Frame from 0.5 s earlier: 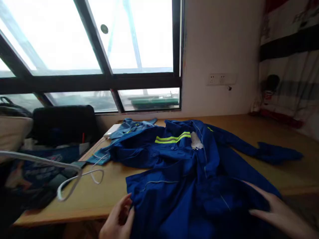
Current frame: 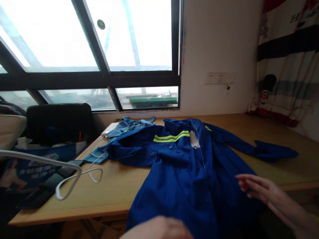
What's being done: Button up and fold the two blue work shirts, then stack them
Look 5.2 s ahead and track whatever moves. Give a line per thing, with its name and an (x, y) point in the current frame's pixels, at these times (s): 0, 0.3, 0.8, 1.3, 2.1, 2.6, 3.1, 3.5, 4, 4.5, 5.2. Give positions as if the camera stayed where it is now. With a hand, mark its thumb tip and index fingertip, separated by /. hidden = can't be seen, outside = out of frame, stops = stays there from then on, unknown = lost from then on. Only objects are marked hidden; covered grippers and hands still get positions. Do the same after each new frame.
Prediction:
dark blue work shirt with yellow reflective stripes: (194, 171) (195, 171) (185, 169) (188, 168) (184, 166) stops
left hand: outside/(189, 237) (186, 147)/(185, 140) (169, 146)/(168, 139) (173, 140)/(176, 140) (172, 140)/(175, 139) (173, 140)/(173, 139) (177, 135)/(176, 135) (177, 137)/(177, 137) (177, 136)/(175, 137) (176, 137)/(171, 137) (177, 139)/(173, 135)
right hand: (246, 183)/(237, 178) (202, 140)/(201, 138) (177, 147)/(176, 141) (185, 132)/(186, 129) (176, 144)/(175, 144) (182, 136)/(178, 135) (179, 136)/(178, 135) (178, 137)/(178, 137) (177, 139)/(176, 138) (178, 136)/(178, 137) (180, 134)/(180, 138)

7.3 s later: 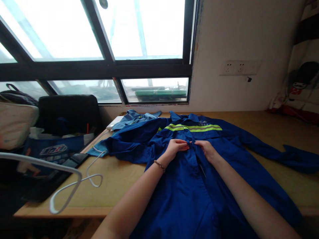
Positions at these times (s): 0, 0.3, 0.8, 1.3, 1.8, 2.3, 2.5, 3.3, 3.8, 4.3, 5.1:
dark blue work shirt with yellow reflective stripes: (200, 166) (200, 166) (200, 167) (198, 166) (198, 166) (199, 164) (198, 164) (196, 158) (200, 153) stops
left hand: (189, 145)/(187, 143) (189, 145)/(189, 144) (189, 143)/(189, 144) (188, 144)/(185, 143) (188, 143)/(185, 142) (188, 144)/(184, 141) (189, 146)/(184, 141) (192, 140)/(188, 135) (190, 135)/(188, 131) (194, 158)/(194, 154) (195, 150)/(193, 148)
right hand: (195, 143)/(191, 141) (194, 144)/(191, 143) (192, 145)/(190, 145) (190, 146)/(190, 145) (190, 146)/(190, 145) (191, 150)/(191, 142) (191, 149)/(189, 141) (198, 159)/(196, 155) (202, 149)/(195, 143) (205, 148)/(198, 144) (199, 146)/(195, 146)

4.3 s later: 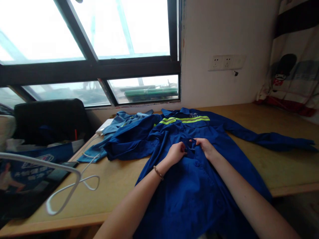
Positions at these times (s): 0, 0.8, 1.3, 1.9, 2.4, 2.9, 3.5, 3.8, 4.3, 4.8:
dark blue work shirt with yellow reflective stripes: (192, 150) (190, 151) (190, 151) (188, 152) (188, 152) (188, 152) (188, 152) (187, 152) (195, 144) (198, 140)
left hand: (187, 155)/(186, 151) (187, 147)/(185, 145) (185, 145)/(184, 144) (184, 143)/(182, 145) (184, 145)/(181, 145) (184, 144)/(180, 143) (185, 146)/(179, 142) (187, 146)/(184, 143) (184, 135)/(182, 132) (193, 149)/(190, 131)
right hand: (196, 144)/(190, 141) (190, 142)/(186, 143) (187, 143)/(187, 144) (186, 146)/(186, 144) (185, 148)/(185, 143) (185, 148)/(185, 142) (185, 149)/(183, 141) (187, 147)/(186, 144) (198, 170)/(199, 157) (211, 140)/(210, 139)

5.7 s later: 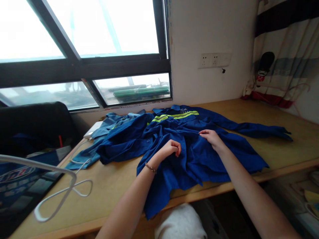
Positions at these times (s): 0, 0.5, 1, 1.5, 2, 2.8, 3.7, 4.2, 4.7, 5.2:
left hand: (178, 152)/(180, 155) (188, 161)/(187, 158) (189, 153)/(185, 154) (190, 153)/(187, 152) (188, 148)/(186, 149) (187, 147)/(185, 147) (182, 147)/(178, 144) (183, 147)/(178, 144) (185, 147)/(179, 143) (185, 147)/(183, 142)
right hand: (199, 135)/(199, 134) (191, 153)/(194, 151) (206, 154)/(199, 146) (197, 149)/(193, 149) (192, 145)/(189, 147) (188, 148)/(188, 147) (186, 151)/(184, 144) (185, 151)/(182, 141) (185, 150)/(182, 143) (185, 149)/(183, 144)

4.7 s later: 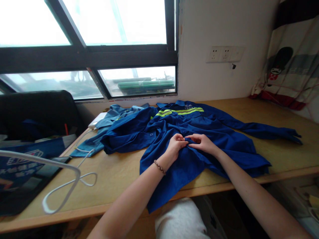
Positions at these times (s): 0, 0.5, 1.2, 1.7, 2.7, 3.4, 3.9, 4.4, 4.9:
dark blue work shirt with yellow reflective stripes: (191, 132) (192, 132) (193, 135) (194, 138) (191, 149) (191, 142) (186, 136) stops
left hand: (189, 143)/(183, 138) (190, 143)/(187, 137) (189, 139)/(190, 141) (189, 141)/(187, 139) (201, 203)/(198, 195) (187, 141)/(184, 141) (178, 137)/(176, 137) (180, 139)/(178, 139) (181, 138)/(178, 140)
right hand: (189, 146)/(186, 139) (190, 144)/(187, 140) (189, 165)/(189, 150) (203, 174)/(205, 176) (203, 191)/(200, 192) (188, 138)/(187, 140) (183, 135)/(182, 135) (182, 138)/(182, 139) (181, 141)/(181, 141)

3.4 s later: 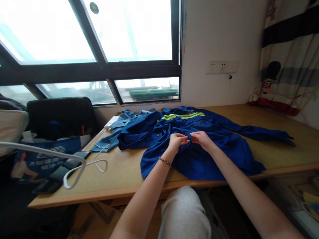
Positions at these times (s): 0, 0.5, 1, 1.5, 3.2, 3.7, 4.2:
dark blue work shirt with yellow reflective stripes: (192, 138) (188, 134) (187, 134) (188, 134) (190, 135) (194, 143) (200, 153)
left hand: (189, 138)/(187, 138) (182, 136)/(180, 135) (183, 137)/(182, 137) (184, 135)/(182, 138) (162, 160)/(167, 151) unknown
right hand: (190, 135)/(189, 137) (186, 133)/(185, 134) (185, 136)/(185, 137) (184, 138)/(184, 138) (229, 160)/(221, 151) unknown

